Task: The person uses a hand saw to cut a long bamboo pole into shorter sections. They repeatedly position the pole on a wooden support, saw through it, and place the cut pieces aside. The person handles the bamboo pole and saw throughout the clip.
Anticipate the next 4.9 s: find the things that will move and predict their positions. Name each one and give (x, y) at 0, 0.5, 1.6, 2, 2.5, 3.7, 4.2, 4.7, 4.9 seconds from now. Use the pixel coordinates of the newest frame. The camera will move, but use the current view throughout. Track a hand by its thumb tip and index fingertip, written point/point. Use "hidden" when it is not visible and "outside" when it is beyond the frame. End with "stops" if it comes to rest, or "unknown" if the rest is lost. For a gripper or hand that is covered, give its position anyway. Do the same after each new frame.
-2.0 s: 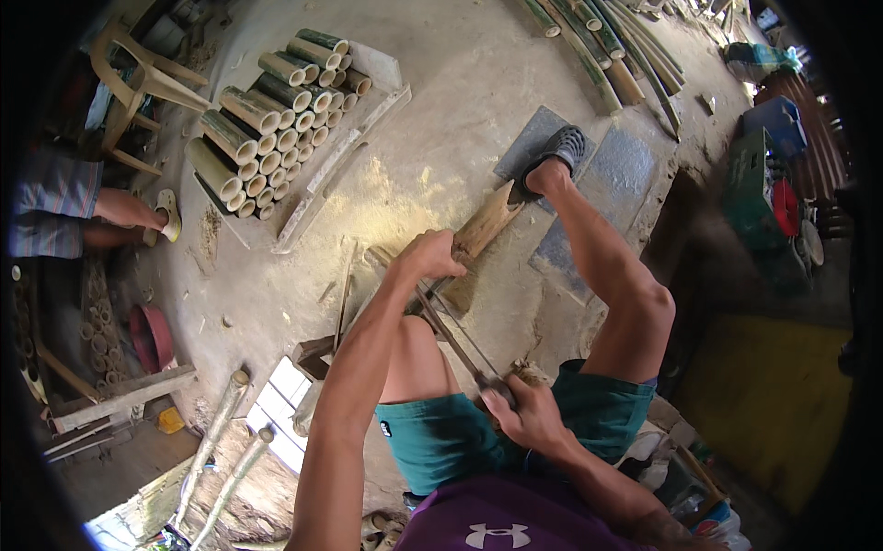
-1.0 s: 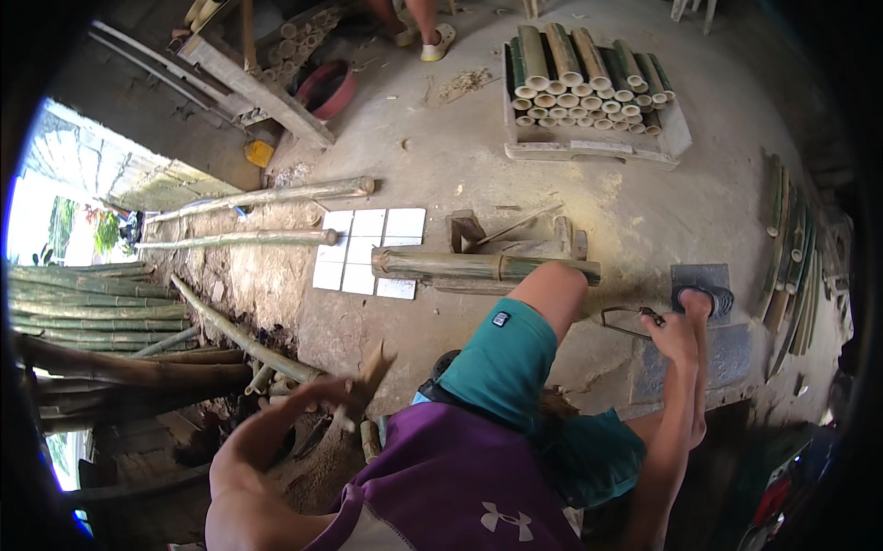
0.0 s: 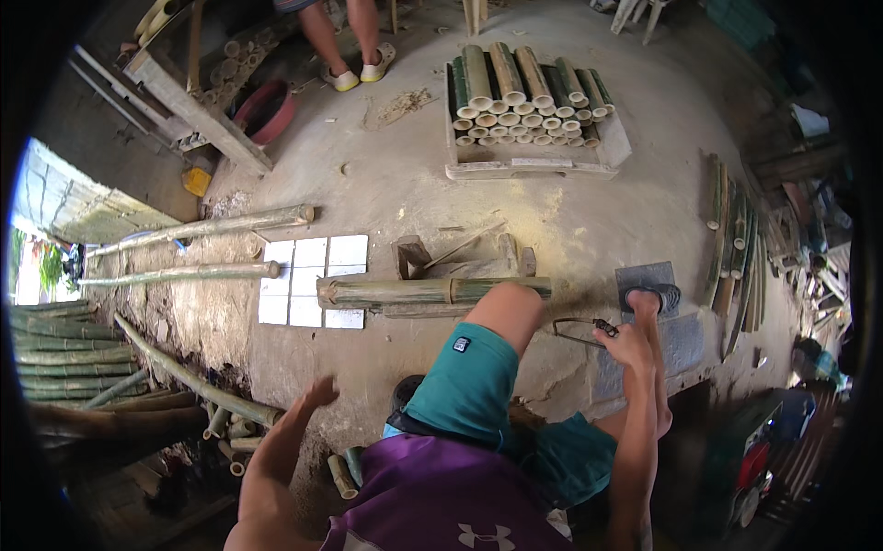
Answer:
hand saw with metal frame: (584, 329) (582, 348) (586, 351) (587, 349) (590, 350) (596, 366) (572, 349) (578, 342) (566, 276)
long green bamboo pole: (435, 292) (455, 291) (524, 288) (534, 296) stops
thin bamboo measuring stick: (464, 245) (464, 245) (464, 245) (475, 238) (469, 247) (622, 278) (612, 278) (620, 277) (619, 277)
left hand: (336, 392)/(334, 379) (422, 306)/(432, 279) (422, 306)/(426, 276) (457, 260)/(448, 246) (441, 258)/(438, 259) (606, 274)/(605, 274) (571, 270)/(572, 274) (580, 274)/(578, 275) (580, 281)/(583, 282)
right hand: (595, 330)/(614, 335) (588, 362)/(606, 370) (588, 368)/(606, 379) (592, 370)/(606, 381) (596, 369)/(607, 383) (588, 392)/(600, 402) (560, 413)/(568, 419) (570, 383)/(572, 390) (562, 315)/(565, 331)

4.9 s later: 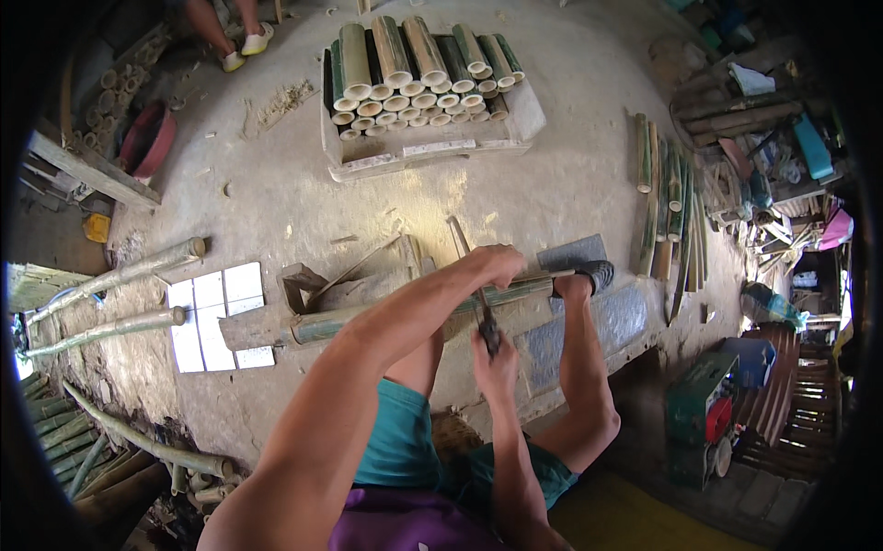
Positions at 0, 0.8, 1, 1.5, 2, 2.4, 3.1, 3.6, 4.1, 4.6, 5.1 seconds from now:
hand saw with metal frame: (475, 287) (469, 261) (468, 262) (490, 335) (483, 316) (465, 258) (471, 264) (487, 326) (492, 345) stops
long green bamboo pole: (448, 304) (430, 306) (429, 305) (428, 314) stops
thin bamboo measuring stick: (541, 275) (343, 264) stops
left hand: (495, 284)/(499, 283) (359, 329)/(364, 304) (365, 327)/(365, 303) (368, 332)/(366, 308) (370, 330)/(364, 308) (366, 332)/(360, 307) (366, 333)/(365, 308) stops
right hand: (476, 334)/(482, 348) (491, 310)/(477, 332) (488, 305)/(479, 327) (507, 382)/(495, 393) (500, 375)/(491, 390) (480, 298)/(474, 326) (494, 328)/(480, 351) (506, 383)/(496, 399) (506, 400)/(498, 405) (503, 411)/(497, 411) (501, 410)/(498, 412)

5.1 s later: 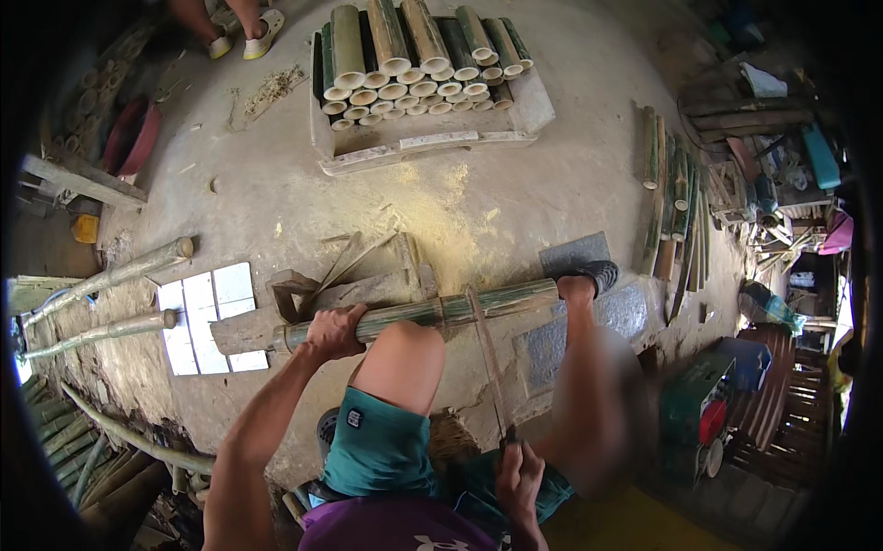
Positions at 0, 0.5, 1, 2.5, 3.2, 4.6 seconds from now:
hand saw with metal frame: (491, 365) (485, 349) (476, 304) (472, 296) (478, 323) (468, 279)
left hand: (361, 342)/(363, 313) (364, 343)/(363, 312) (363, 340)/(360, 311) (365, 333)/(362, 310) (366, 338)/(359, 308) (380, 336)/(368, 308)
right hand: (501, 427)/(497, 426) (500, 406)/(493, 411) (495, 364)/(485, 386) (483, 363)/(479, 370) (492, 380)/(486, 400) (488, 337)/(481, 359)

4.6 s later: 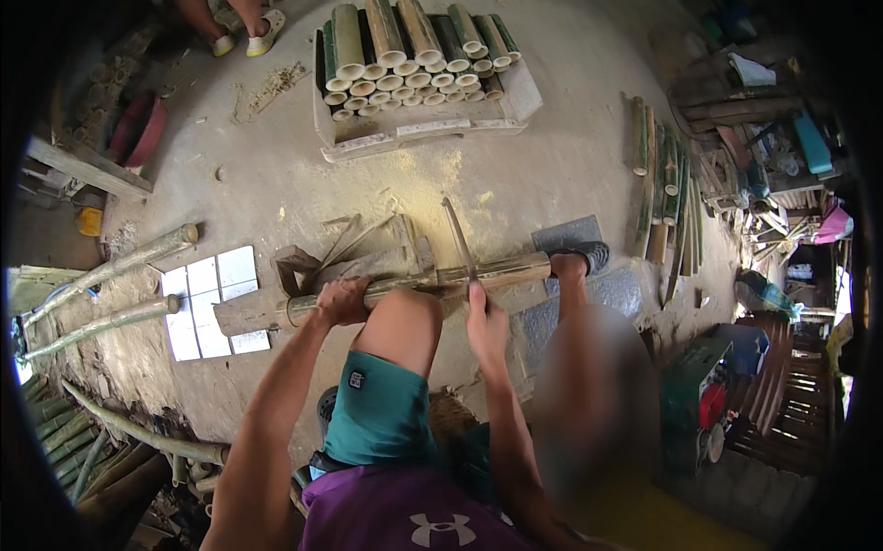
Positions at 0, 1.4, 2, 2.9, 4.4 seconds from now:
hand saw with metal frame: (461, 248) (463, 256) (481, 325) (477, 323) (480, 296)
right hand: (481, 301)/(475, 326) (481, 311)/(474, 334) (496, 375)/(487, 393) (492, 371)/(485, 387) (499, 365)/(491, 382)

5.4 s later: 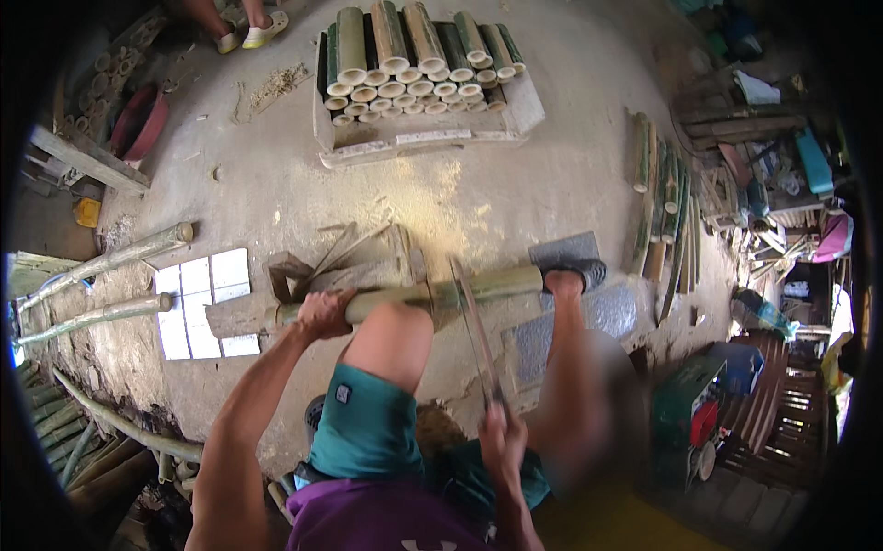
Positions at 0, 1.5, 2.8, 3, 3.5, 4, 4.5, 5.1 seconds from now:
hand saw with metal frame: (477, 335) (469, 307) (494, 354) (496, 352) (493, 350) (484, 354) (497, 352) (505, 352)
long green bamboo pole: (410, 296) (399, 297) (399, 297) (399, 297) (399, 297) (367, 309) (289, 273) (258, 276)
short green bamboo tube: hidden (503, 283) (444, 122) (426, 38) stops
left hand: (346, 321)/(352, 295) (470, 266)/(476, 231) (471, 139)/(452, 139) (458, 108)/(441, 96) (300, 331)/(288, 297) (316, 325)/(300, 303) (253, 333)/(282, 302) (243, 316)/(273, 284)
right hand: (493, 394)/(483, 396) (475, 346)/(468, 358) (494, 376)/(508, 382) (496, 374)/(511, 383) (498, 369)/(511, 376) (484, 368)/(501, 375) (521, 363)/(522, 379) (540, 365)/(532, 386)

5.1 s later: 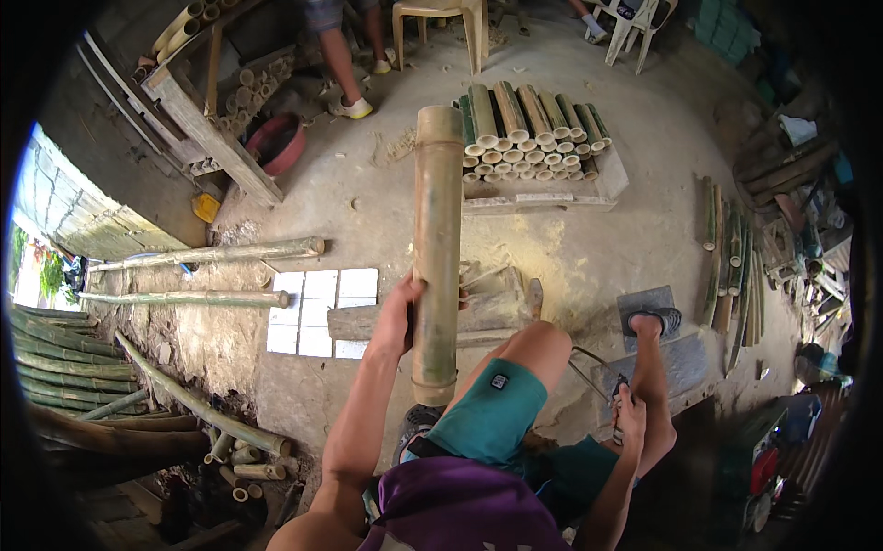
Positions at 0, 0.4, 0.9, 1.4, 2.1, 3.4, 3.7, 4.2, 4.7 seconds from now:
long green bamboo pole: (437, 258) (437, 274) (447, 287) (428, 293) (463, 303) (528, 323) (512, 325) (473, 311) (499, 289)
left hand: (424, 280)/(440, 271) (412, 273)/(449, 286) (421, 276)/(455, 284) (399, 270)/(444, 275) (455, 290)/(470, 289) (520, 316)/(529, 298) (488, 294)/(523, 309) (445, 268)/(490, 262) (471, 280)/(490, 276)

